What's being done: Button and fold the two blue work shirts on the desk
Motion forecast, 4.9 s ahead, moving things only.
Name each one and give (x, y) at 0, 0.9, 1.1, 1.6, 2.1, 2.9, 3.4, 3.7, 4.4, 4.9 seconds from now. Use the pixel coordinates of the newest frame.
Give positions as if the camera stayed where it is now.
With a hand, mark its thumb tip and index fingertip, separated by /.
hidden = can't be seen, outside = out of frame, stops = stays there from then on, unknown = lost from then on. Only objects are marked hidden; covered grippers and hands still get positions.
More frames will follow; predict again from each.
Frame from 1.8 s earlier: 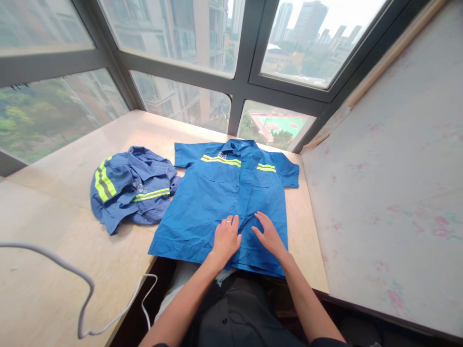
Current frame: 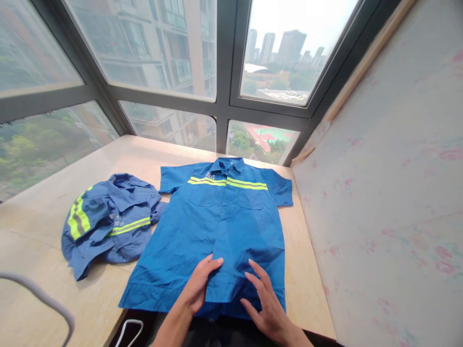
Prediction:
left hand: (223, 260)/(227, 257) (228, 282)/(223, 278) (230, 289)/(223, 281) (235, 299)/(224, 303) (223, 311)/(214, 325) (214, 318)/(206, 322) (203, 295)/(203, 297) (197, 283)/(200, 287) (209, 295)/(210, 306) (207, 292)/(205, 298)
right hand: (246, 298)/(243, 273) (259, 288)/(259, 281) (260, 287)/(261, 288) (281, 302)/(283, 308) (232, 310)/(228, 291) (218, 333)/(216, 298) (227, 305)/(213, 282) (219, 294)/(211, 271) (212, 299)/(213, 281) (217, 292)/(208, 277)

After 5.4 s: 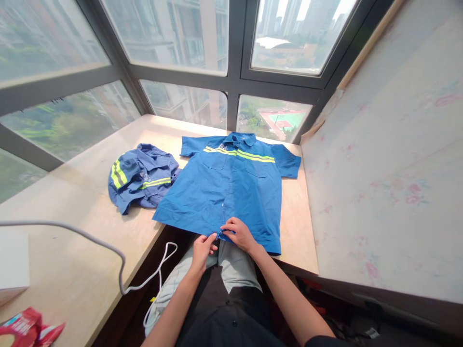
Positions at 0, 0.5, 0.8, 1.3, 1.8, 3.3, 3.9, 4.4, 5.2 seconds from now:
left hand: (217, 233)/(214, 238) (220, 232)/(216, 238) (220, 233)/(218, 238) (212, 228)/(210, 238) (215, 231)/(213, 238) (221, 225)/(220, 226) (223, 228)/(222, 227) (223, 226)/(221, 229) (209, 230)/(206, 235)
right hand: (224, 231)/(220, 229) (225, 228)/(222, 226) (222, 233)/(218, 225) (228, 230)/(227, 224) (222, 230)/(219, 230) (223, 222)/(221, 221) (220, 224)/(221, 218) (223, 223)/(221, 223) (220, 233)/(216, 229)

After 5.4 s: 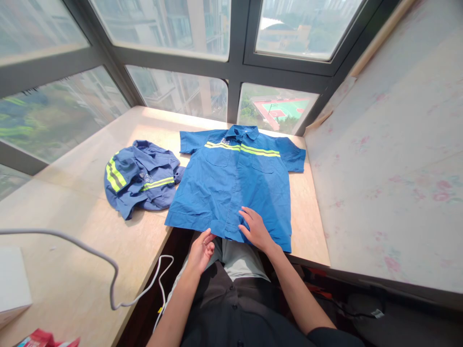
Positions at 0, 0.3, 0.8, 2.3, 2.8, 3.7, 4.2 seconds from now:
left hand: (213, 229)/(212, 233) (188, 220)/(190, 226) (177, 232)/(169, 236) (231, 203)/(233, 206) (233, 202)/(234, 202) stops
right hand: (240, 225)/(237, 213) (245, 224)/(244, 211) (247, 223)/(245, 210) (240, 199)/(236, 201) (240, 199)/(235, 200) (236, 202)/(233, 202) (239, 202)/(234, 202)

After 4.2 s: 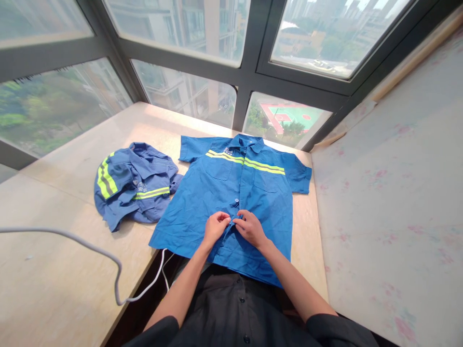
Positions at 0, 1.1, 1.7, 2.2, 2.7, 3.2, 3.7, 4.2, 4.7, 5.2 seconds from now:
left hand: (230, 219)/(230, 219) (231, 223)/(232, 222) (229, 223)/(232, 221) (228, 221)/(227, 219) (227, 223)/(228, 218) (230, 226)/(232, 222) (232, 223)/(231, 221) (232, 222)/(230, 221) (233, 224)/(232, 221) (235, 231)/(235, 224)
right hand: (237, 223)/(232, 222) (238, 220)/(237, 210) (236, 221)/(233, 220) (232, 222)/(229, 220) (233, 223)/(227, 216) (236, 225)/(234, 226) (240, 223)/(237, 224) (239, 224)/(235, 224) stops

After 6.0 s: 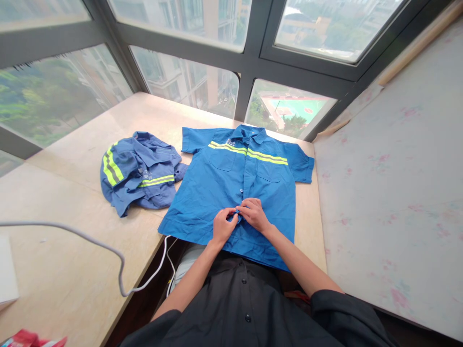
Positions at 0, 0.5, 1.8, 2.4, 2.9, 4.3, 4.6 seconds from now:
left hand: (236, 215)/(237, 211) (234, 215)/(236, 211) (233, 214)/(234, 213) (234, 209)/(232, 210) (232, 209)/(231, 210) (231, 218)/(234, 214) (233, 228)/(234, 215)
right hand: (239, 210)/(235, 209) (238, 210)/(235, 210) (242, 209)/(236, 209) (237, 214)/(237, 211) (236, 213)/(236, 213) (245, 210)/(247, 201) (243, 212)/(245, 201)

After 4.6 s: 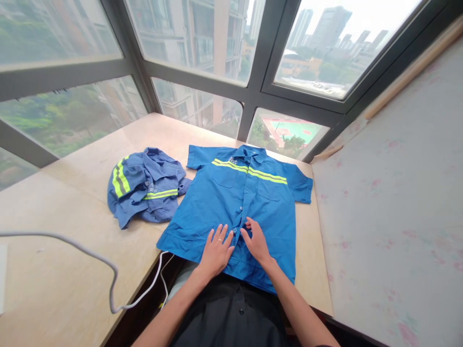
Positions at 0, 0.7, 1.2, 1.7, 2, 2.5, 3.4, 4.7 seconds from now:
left hand: (232, 247)/(234, 232) (225, 256)/(224, 237) (166, 238)/(162, 232) (166, 238)/(164, 242) (167, 243)/(162, 241) (169, 244)/(164, 239) (212, 229)/(213, 224) (210, 229)/(212, 225)
right hand: (243, 229)/(245, 218) (248, 223)/(250, 213) (249, 224)/(251, 215) (252, 223)/(251, 216) (253, 223)/(251, 216) (254, 222)/(251, 216) (256, 221)/(251, 217) (258, 221)/(252, 218)

